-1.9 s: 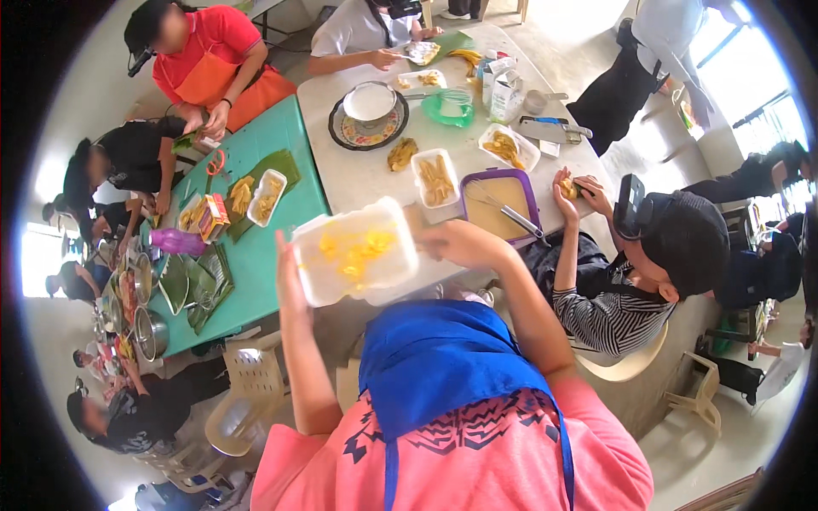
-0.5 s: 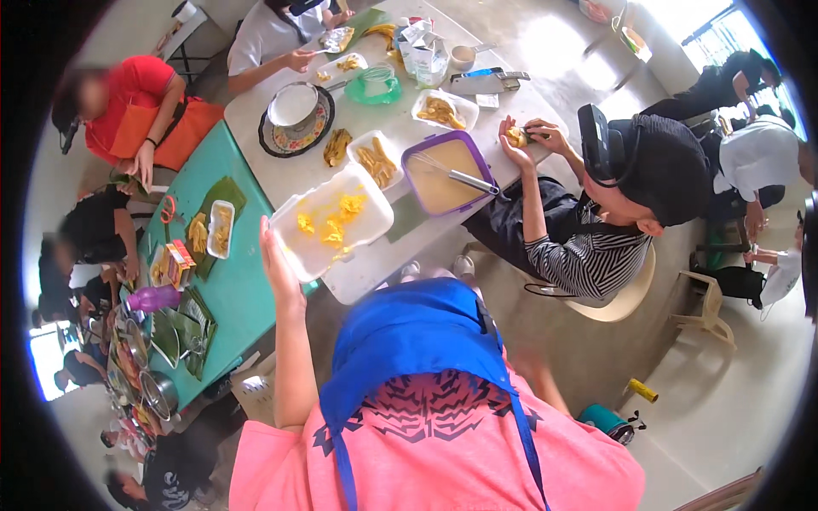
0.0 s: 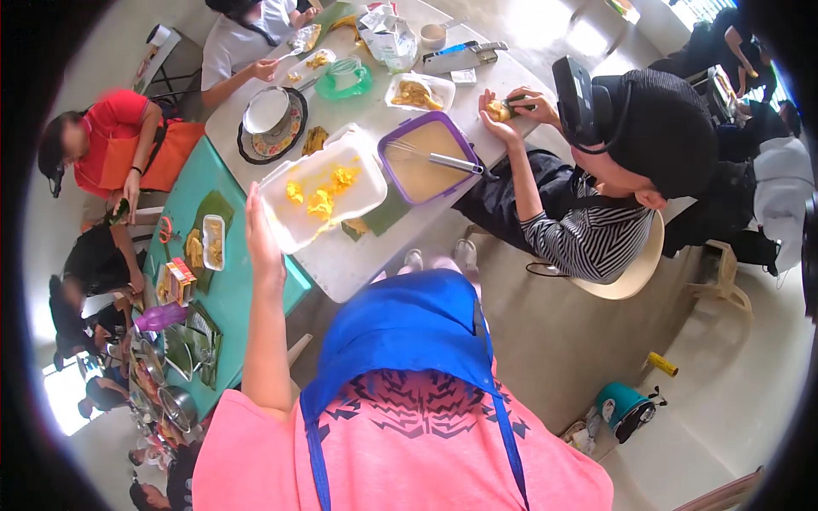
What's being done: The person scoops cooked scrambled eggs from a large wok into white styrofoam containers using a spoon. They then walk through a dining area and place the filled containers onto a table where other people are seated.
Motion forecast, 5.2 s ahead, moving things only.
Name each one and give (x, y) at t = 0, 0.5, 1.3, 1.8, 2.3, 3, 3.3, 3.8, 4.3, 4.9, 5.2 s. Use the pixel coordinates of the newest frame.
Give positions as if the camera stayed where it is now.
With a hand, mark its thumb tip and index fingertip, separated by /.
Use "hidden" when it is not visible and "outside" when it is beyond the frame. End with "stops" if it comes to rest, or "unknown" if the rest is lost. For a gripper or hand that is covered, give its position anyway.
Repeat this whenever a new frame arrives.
white styrofoam container with yellow food bits: (321, 189) (309, 204) (343, 232) (341, 227) (331, 315) (353, 296) (376, 309) (419, 334) (447, 333) (438, 332) (416, 330)
left hand: (254, 200)/(259, 185) (243, 214)/(243, 199) (277, 256)/(273, 243) (275, 257)/(271, 242) (281, 337)/(281, 321) (315, 314)/(310, 298) (337, 329)/(331, 311) (378, 349)/(371, 331) (407, 345)/(398, 326) (394, 348)/(391, 331) (383, 350)/(379, 332)
right hand: (515, 328)/(516, 322) (527, 338)/(528, 333) (545, 283)/(545, 277) (559, 303)/(560, 297) (510, 279)/(513, 279) (368, 262)/(362, 261) (394, 273)/(385, 272) (445, 303)/(431, 308) (479, 304)/(462, 305) (463, 305)/(449, 306) (431, 302)/(419, 308)

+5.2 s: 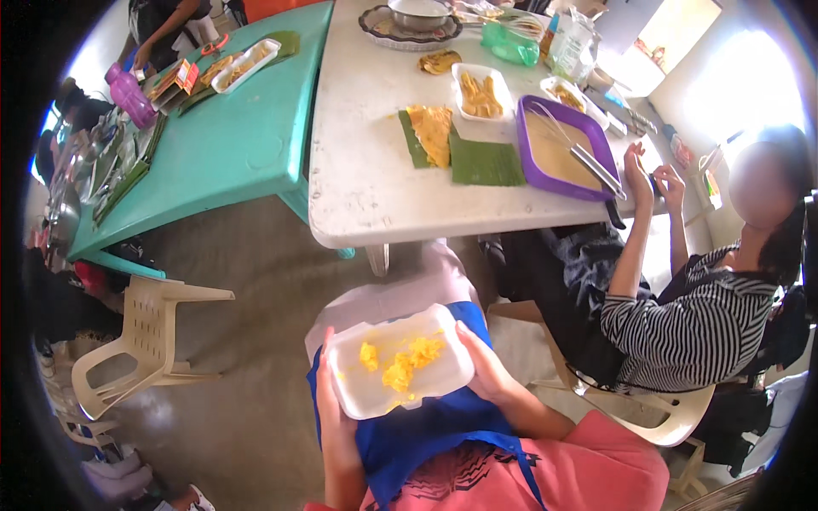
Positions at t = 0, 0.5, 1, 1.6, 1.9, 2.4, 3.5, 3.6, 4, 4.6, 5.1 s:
white styrofoam container with yellow food bits: (399, 362) (388, 402) (440, 342) (469, 344) (429, 323) (464, 303) (370, 235) (350, 222) (332, 170) (315, 184) (317, 190)
white plastic spoon: hidden hidden hidden hidden hidden hidden hidden hidden hidden (577, 111) (602, 91)
left hand: (321, 358)/(332, 330) (314, 420)/(317, 385) (362, 346)/(377, 316) (392, 349)/(411, 325) (362, 337)/(384, 317) (390, 293)/(408, 281) (298, 235)/(314, 220) (281, 225)/(296, 209) (268, 157)/(285, 150) (251, 180)/(266, 171) (249, 188)/(268, 181)
right hand: (458, 329)/(425, 332) (436, 362)/(404, 367) (510, 314)/(471, 314) (544, 313)/(503, 317) (487, 277)/(456, 282) (539, 278)/(501, 281) (578, 209)/(565, 214) (605, 169)/(601, 173) (579, 78)/(582, 79) (569, 89)/(579, 95) (602, 84)/(607, 86)

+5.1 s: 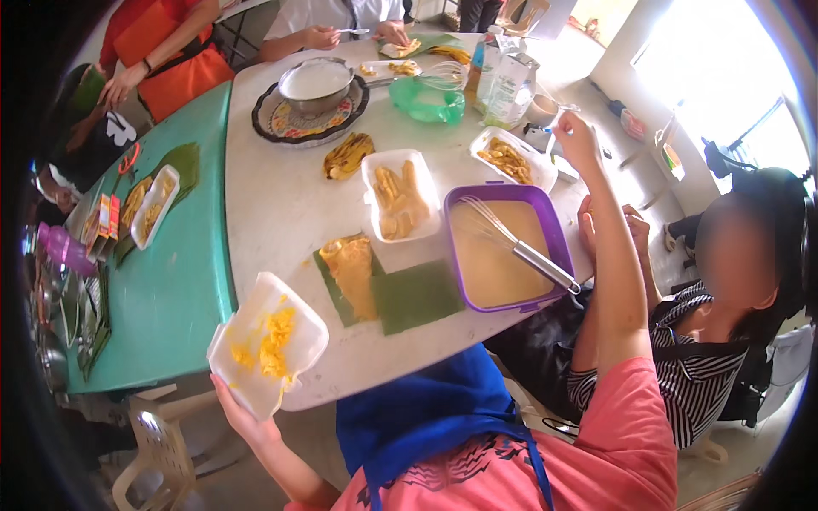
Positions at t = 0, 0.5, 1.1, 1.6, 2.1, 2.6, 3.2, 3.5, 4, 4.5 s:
white styrofoam container with yellow food bits: (268, 345) (269, 355) (255, 305) (248, 254) (263, 260) stops
white plastic spoon: (552, 138) (554, 151) (543, 144) (546, 239) (557, 258) (557, 265) (557, 272) (560, 271) (550, 264) (518, 263)
purple square tub of batter: (509, 248) (509, 248) (509, 248) (509, 248) (509, 248) (511, 249) (511, 249) (520, 241) stops
left hand: (210, 381)/(222, 356) (213, 399)/(222, 374) (217, 359)/(221, 334) (216, 288)/(217, 273) (441, 328)/(428, 281) (464, 300)/(444, 256) (466, 298)/(442, 258) (476, 288)/(451, 247) (482, 296)/(469, 261) (381, 339)/(374, 341)
right hand: (551, 130)/(558, 130) (564, 137)/(569, 138) (601, 171)/(598, 173) (586, 288)/(581, 291) (594, 304)/(591, 311) unknown

